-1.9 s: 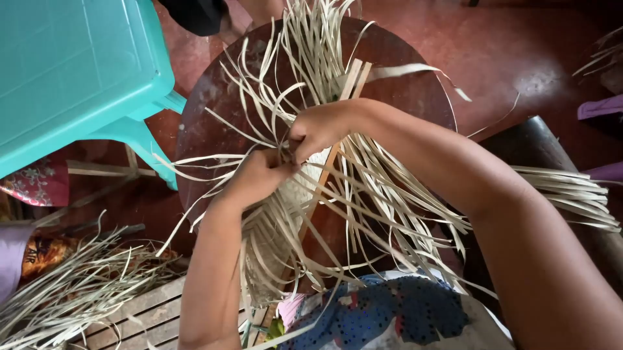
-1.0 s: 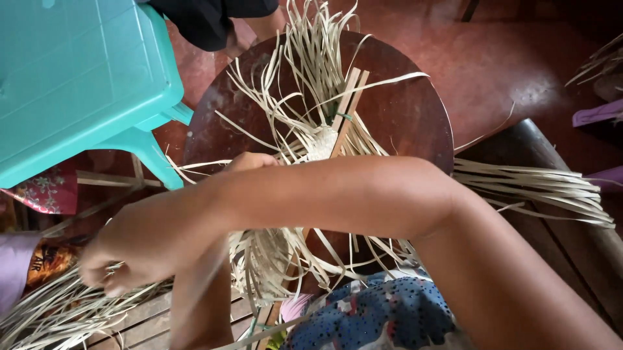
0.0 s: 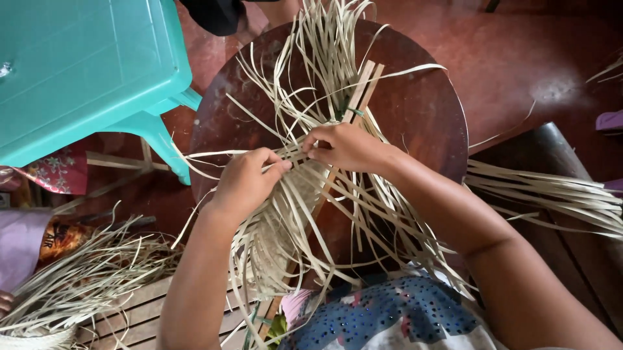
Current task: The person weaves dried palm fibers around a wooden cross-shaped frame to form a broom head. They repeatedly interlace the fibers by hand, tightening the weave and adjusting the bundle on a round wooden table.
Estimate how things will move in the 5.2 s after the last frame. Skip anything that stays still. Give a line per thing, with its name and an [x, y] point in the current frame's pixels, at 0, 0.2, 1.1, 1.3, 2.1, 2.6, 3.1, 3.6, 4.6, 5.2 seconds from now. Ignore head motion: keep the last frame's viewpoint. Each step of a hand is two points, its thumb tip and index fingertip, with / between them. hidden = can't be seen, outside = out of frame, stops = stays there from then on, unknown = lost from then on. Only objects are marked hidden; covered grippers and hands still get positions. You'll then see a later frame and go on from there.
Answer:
left hand: [288, 166]/[279, 165] [284, 166]/[282, 169] [286, 176]/[286, 173] [284, 175]/[288, 176] [287, 172]/[287, 176] [291, 171]/[291, 174] [293, 171]/[289, 174] [292, 171]/[292, 174] [293, 165]/[291, 175] [293, 166]/[287, 177]
right hand: [309, 155]/[306, 151] [308, 159]/[308, 154] [284, 165]/[296, 161] [297, 191]/[301, 186] [364, 269]/[369, 267] [301, 190]/[311, 189] [283, 109]/[278, 119] [287, 165]/[319, 160] [316, 185]/[327, 185] [292, 109]/[292, 119]

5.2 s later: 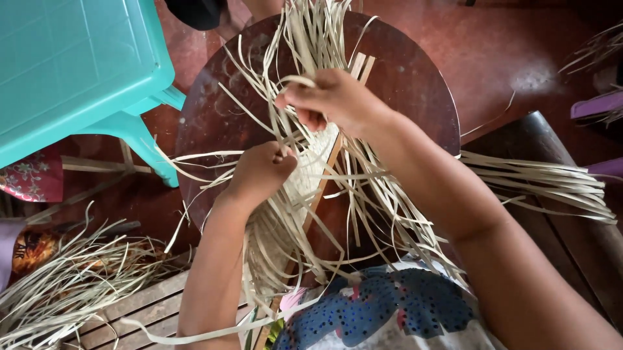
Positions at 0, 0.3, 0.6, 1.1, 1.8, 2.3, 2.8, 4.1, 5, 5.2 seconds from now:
left hand: [289, 161]/[282, 173] [299, 162]/[289, 174] [297, 159]/[282, 175] [295, 159]/[286, 173] [297, 159]/[293, 169] [298, 158]/[284, 175] [309, 159]/[303, 161] [217, 97]/[224, 118] [270, 126]/[289, 144] [280, 126]/[296, 140]
right hand: [289, 101]/[289, 112] [293, 143]/[310, 149] [292, 167]/[317, 167] [325, 145]/[324, 139] [306, 162]/[311, 166] [287, 103]/[290, 115] [303, 137]/[320, 145] [434, 268]/[405, 256] [298, 137]/[297, 141] [309, 126]/[304, 129]

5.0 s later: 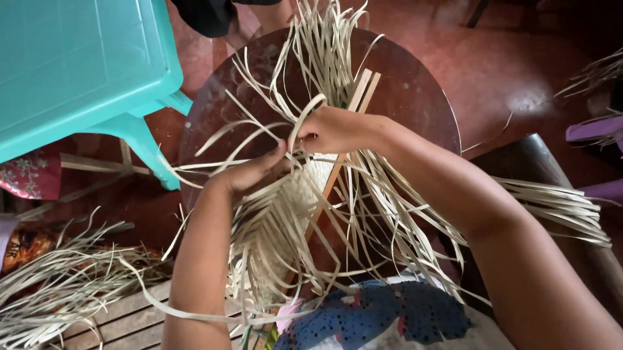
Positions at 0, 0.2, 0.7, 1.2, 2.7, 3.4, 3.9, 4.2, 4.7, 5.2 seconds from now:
woven palm fiber piece clamped in wooden sticks: [299, 196] [298, 189] [304, 183] [299, 189] [298, 199] [301, 194] [293, 199] stops
left hand: [277, 135]/[293, 153] [287, 136]/[301, 149] [303, 168]/[299, 162] [297, 162]/[292, 174] [290, 167]/[276, 171] [285, 176]/[285, 173] [287, 174]/[291, 175] [285, 171]/[290, 176] [288, 171]/[288, 170] [289, 172]/[285, 170]
right hand: [305, 147]/[303, 151] [317, 137]/[311, 139] [323, 143]/[318, 144] [312, 155]/[321, 157] [315, 149]/[315, 148] [299, 157]/[300, 158] [296, 186]/[298, 184] [297, 186]/[298, 185] [303, 179]/[306, 176] [294, 154]/[295, 168]

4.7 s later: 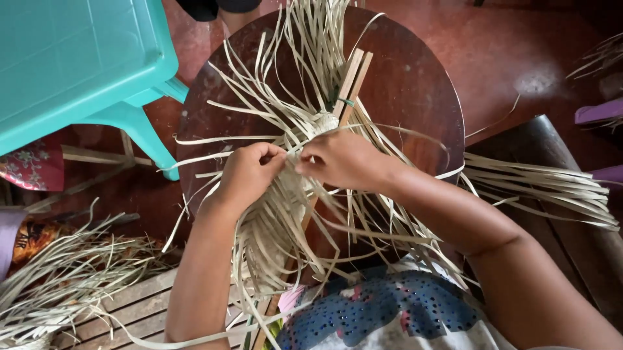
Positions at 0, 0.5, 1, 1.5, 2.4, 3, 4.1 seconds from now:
right hand: [300, 167]/[303, 164] [290, 142]/[292, 156] [286, 137]/[301, 144] [301, 170]/[319, 175] [321, 156]/[319, 155] [326, 154]/[324, 150] [289, 92]/[292, 111]

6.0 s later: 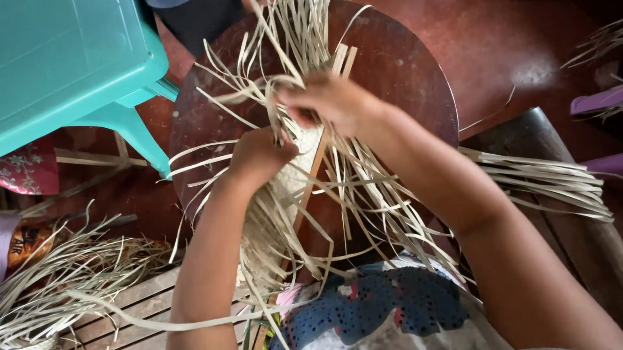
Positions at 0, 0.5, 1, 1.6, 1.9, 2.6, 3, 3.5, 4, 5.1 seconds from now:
woven palm fiber piece clamped in wooden sticks: [290, 179] [296, 174] [311, 181] [308, 189] [303, 193] [296, 210] [288, 215] [283, 208] [289, 194] [302, 188]
left hand: [296, 150]/[289, 153] [293, 145]/[282, 146] [323, 153]/[310, 158] [279, 77]/[276, 81] [234, 162]/[233, 203] unknown
right hand: [279, 98]/[290, 120] [302, 81]/[323, 92] [359, 108]/[372, 83] [342, 201]/[341, 192] [358, 271]/[349, 203] [351, 182]/[340, 166] [310, 182]/[304, 176] [288, 179]/[267, 179] [339, 201]/[325, 201] [325, 160]/[339, 142]

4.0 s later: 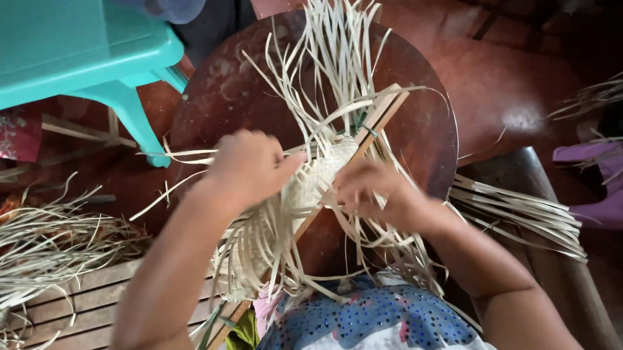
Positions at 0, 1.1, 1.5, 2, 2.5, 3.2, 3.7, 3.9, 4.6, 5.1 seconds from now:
left hand: [301, 158]/[279, 165] [316, 177]/[304, 183] [320, 175]/[319, 166] [324, 180]/[320, 169] [322, 171]/[302, 179] [316, 164]/[314, 156] [324, 170]/[320, 166] [319, 168]/[315, 166] [319, 165]/[323, 148] [324, 165]/[316, 153]
right hand: [348, 203]/[335, 201] [332, 164]/[348, 149] [332, 139]/[358, 140] [323, 148]/[329, 145] [339, 163]/[339, 156] [337, 157]/[334, 146] [317, 157]/[329, 142] [312, 127]/[313, 125] [321, 160]/[324, 151] [322, 130]/[323, 142]

